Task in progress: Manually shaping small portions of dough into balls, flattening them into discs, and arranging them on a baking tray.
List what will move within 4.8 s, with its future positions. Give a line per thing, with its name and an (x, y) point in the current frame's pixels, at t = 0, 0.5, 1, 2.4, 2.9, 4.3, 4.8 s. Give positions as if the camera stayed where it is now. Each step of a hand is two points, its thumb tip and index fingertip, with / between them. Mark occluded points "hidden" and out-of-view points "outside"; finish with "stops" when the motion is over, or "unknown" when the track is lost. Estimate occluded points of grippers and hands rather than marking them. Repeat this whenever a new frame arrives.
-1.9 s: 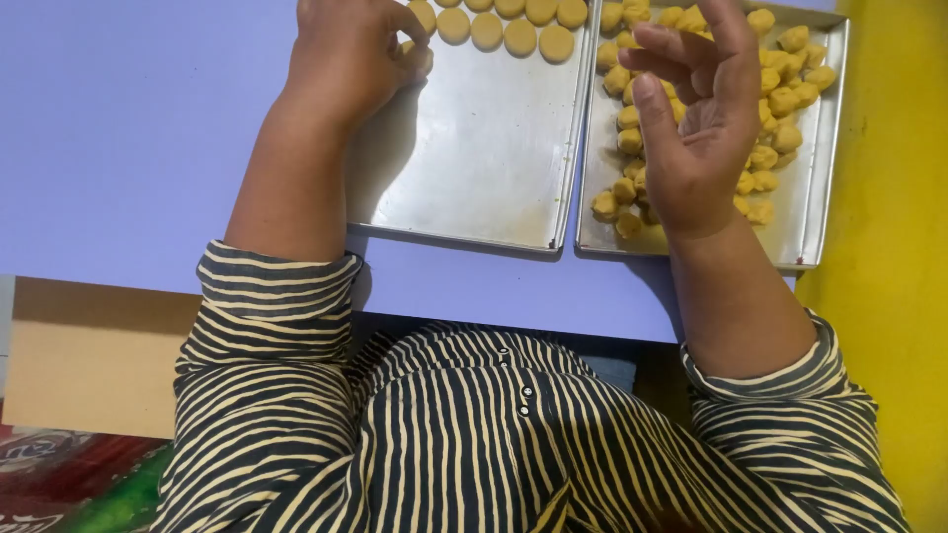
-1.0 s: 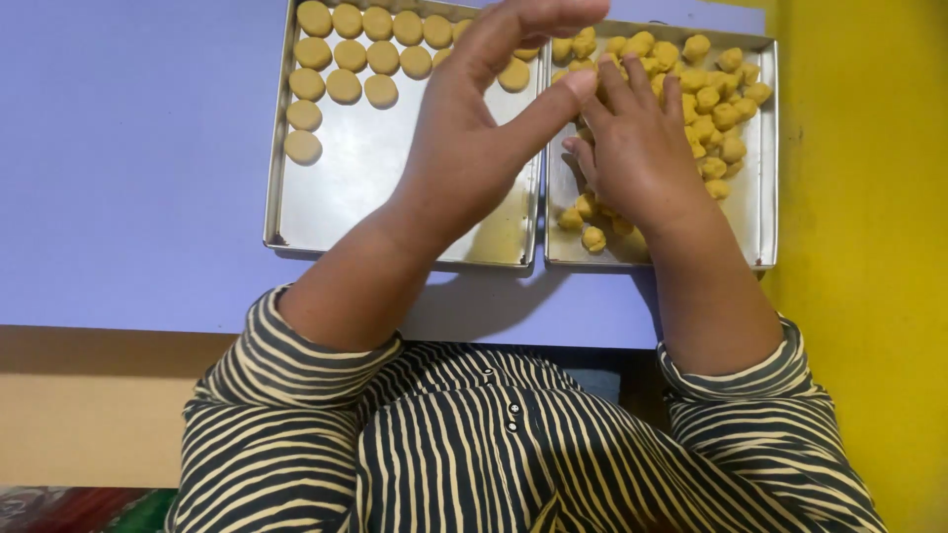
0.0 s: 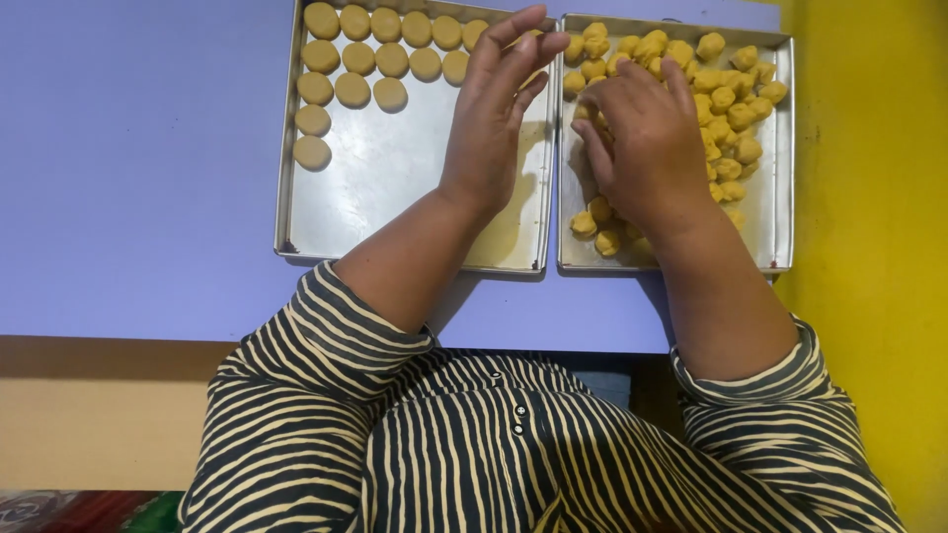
left hand: (521, 53)/(540, 19) (412, 41)/outside (432, 39)/outside (461, 36)/(562, 6) (456, 45)/(557, 10) (446, 46)/(544, 10) (449, 51)/(541, 15)
right hand: (585, 121)/(588, 104) (507, 225)/(485, 161) (492, 248)/(470, 191) (495, 242)/(475, 181) (494, 243)/(475, 178) (499, 246)/(478, 191) (500, 245)/(481, 187)

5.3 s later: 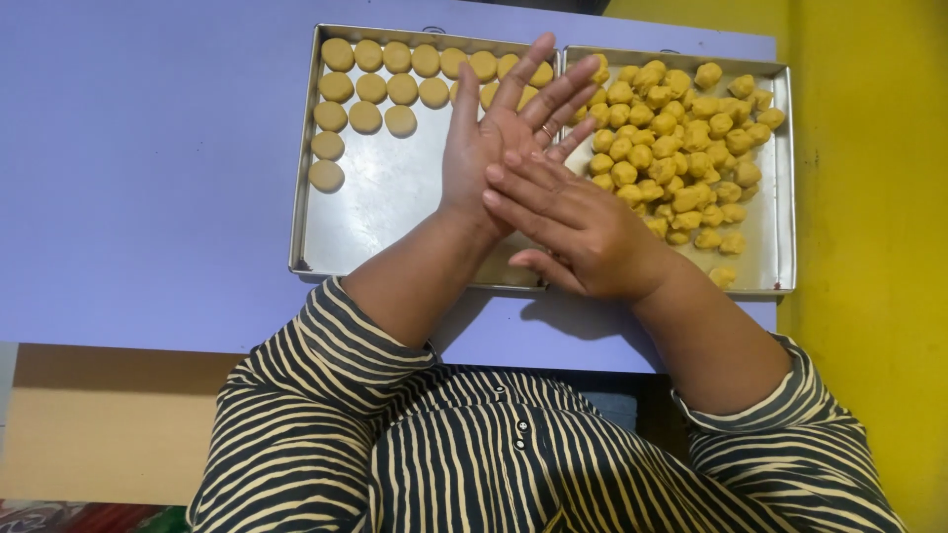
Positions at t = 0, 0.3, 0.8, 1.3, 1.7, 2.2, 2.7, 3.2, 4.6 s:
left hand: (457, 69)/(548, 42) (460, 70)/(561, 35) (476, 75)/(578, 46) (465, 69)/(563, 37) (494, 77)/(593, 61) (488, 76)/(586, 54) (486, 73)/(584, 50) (473, 69)/(576, 42) (466, 61)/(557, 28)
right hand: (507, 254)/(487, 197) (534, 187)/(529, 133) (538, 180)/(539, 122) (530, 192)/(526, 133) (516, 216)/(506, 151) (519, 203)/(511, 139) (522, 196)/(516, 133) (522, 204)/(513, 141) (530, 179)/(534, 112)

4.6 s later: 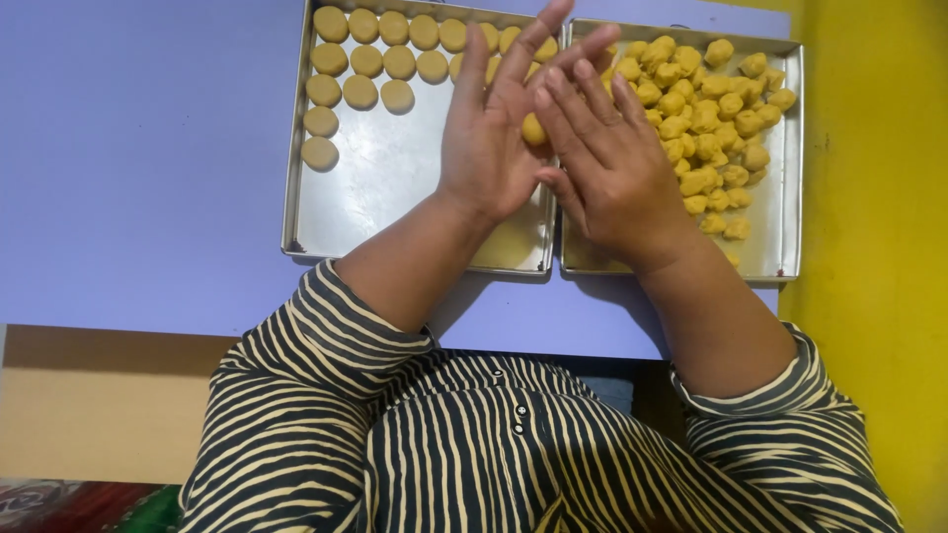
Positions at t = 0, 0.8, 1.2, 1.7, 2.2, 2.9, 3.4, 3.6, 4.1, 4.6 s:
yellow dough piece: (535, 129) (516, 134) (516, 144) (514, 139) (515, 144) (519, 142) (518, 144) stops
left hand: (466, 39)/(563, 5) (445, 26)/outside (459, 37)/outside (452, 35)/outside (454, 35)/outside (456, 33)/outside (454, 35)/outside (457, 34)/outside (451, 28)/outside (454, 27)/outside
right hand: (532, 166)/(538, 95) (538, 172)/(523, 116) (522, 180)/(500, 140) (541, 172)/(518, 131) (523, 177)/(504, 139) (522, 190)/(498, 153) (529, 183)/(505, 147) (540, 186)/(513, 145) (519, 194)/(491, 164) (523, 193)/(501, 154)

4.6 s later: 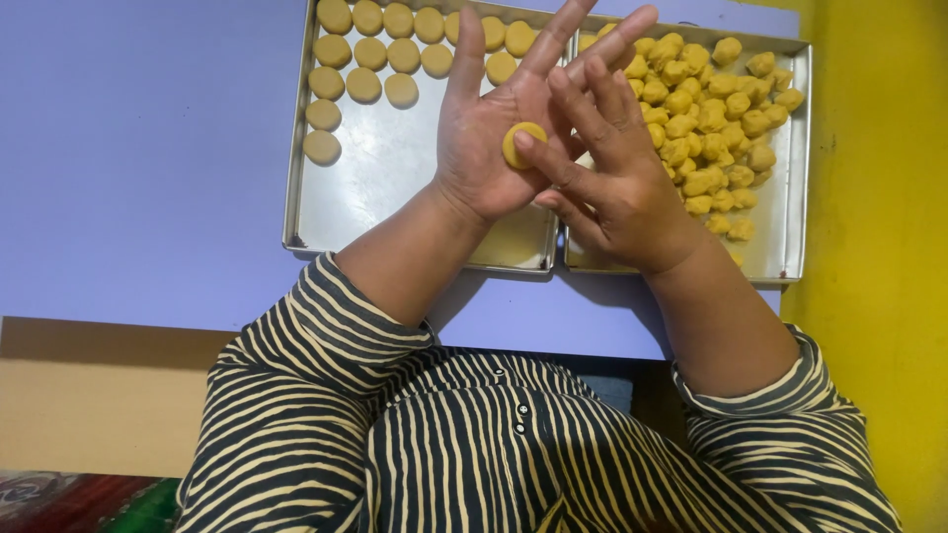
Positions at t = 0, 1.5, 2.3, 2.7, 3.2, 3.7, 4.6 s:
yellow dough piece: (524, 145) (531, 151) (524, 172) (579, 129) (597, 101) (571, 123) (411, 26)
left hand: (462, 19)/outside (466, 26)/outside (482, 37)/outside (504, 32)/(585, 11) (589, 117)/(570, 99) (567, 137)/(540, 120) (405, 31)/(388, 27)
right hand: (528, 189)/(507, 149) (541, 170)/(529, 118) (531, 190)/(526, 176) (582, 142)/(591, 94) (592, 119)/(624, 56) (567, 137)/(589, 77) (584, 122)/(600, 59)

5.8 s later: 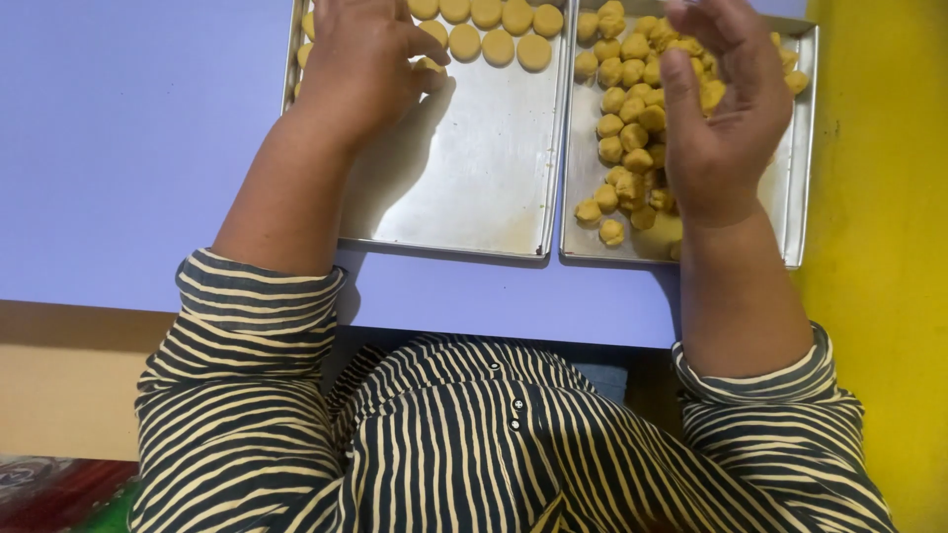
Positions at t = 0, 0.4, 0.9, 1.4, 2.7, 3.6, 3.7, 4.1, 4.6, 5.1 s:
left hand: (435, 76)/(437, 57) (428, 78)/(432, 50) (581, 36)/outside (625, 77)/(643, 31) (467, 19)/outside (452, 8)/outside (487, 20)/outside (467, 15)/outside (480, 15)/outside (489, 21)/outside
right hand: (666, 50)/(696, 1) (725, 29)/(730, 2) (611, 82)/(611, 31) (584, 106)/(593, 58) (514, 220)/(488, 154) (514, 228)/(491, 172) (512, 208)/(493, 141) (509, 227)/(487, 168) (508, 224)/(489, 156) (505, 205)/(490, 135)

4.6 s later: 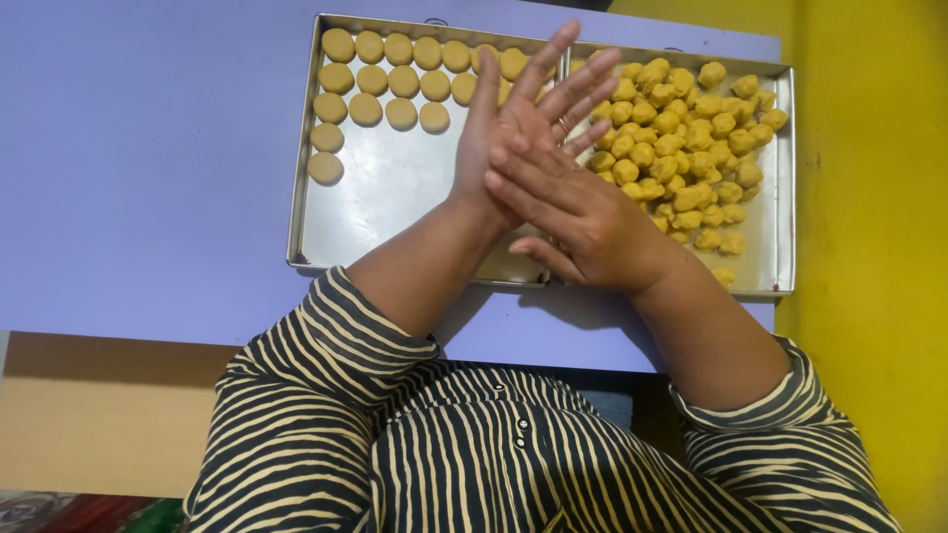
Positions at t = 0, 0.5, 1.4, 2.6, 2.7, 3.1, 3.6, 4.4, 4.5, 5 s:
yellow dough piece: hidden hidden hidden (532, 142) (509, 152) (525, 143) (519, 151) (519, 142) (521, 140) (519, 151)
left hand: (476, 57)/(571, 27) (485, 62)/(577, 33) (467, 55)/(560, 22) (454, 51)/(554, 13) (433, 45)/(533, 5) (442, 48)/(539, 8) (452, 50)/(546, 14) (467, 46)/(558, 11) (468, 47)/(557, 9) (473, 53)/(572, 11)
right hand: (506, 243)/(487, 181) (503, 225)/(487, 161) (504, 246)/(485, 188) (537, 174)/(535, 118) (522, 213)/(508, 168) (532, 187)/(527, 132) (526, 202)/(517, 150) (541, 183)/(534, 115) (544, 180)/(527, 124) (522, 187)/(502, 145)

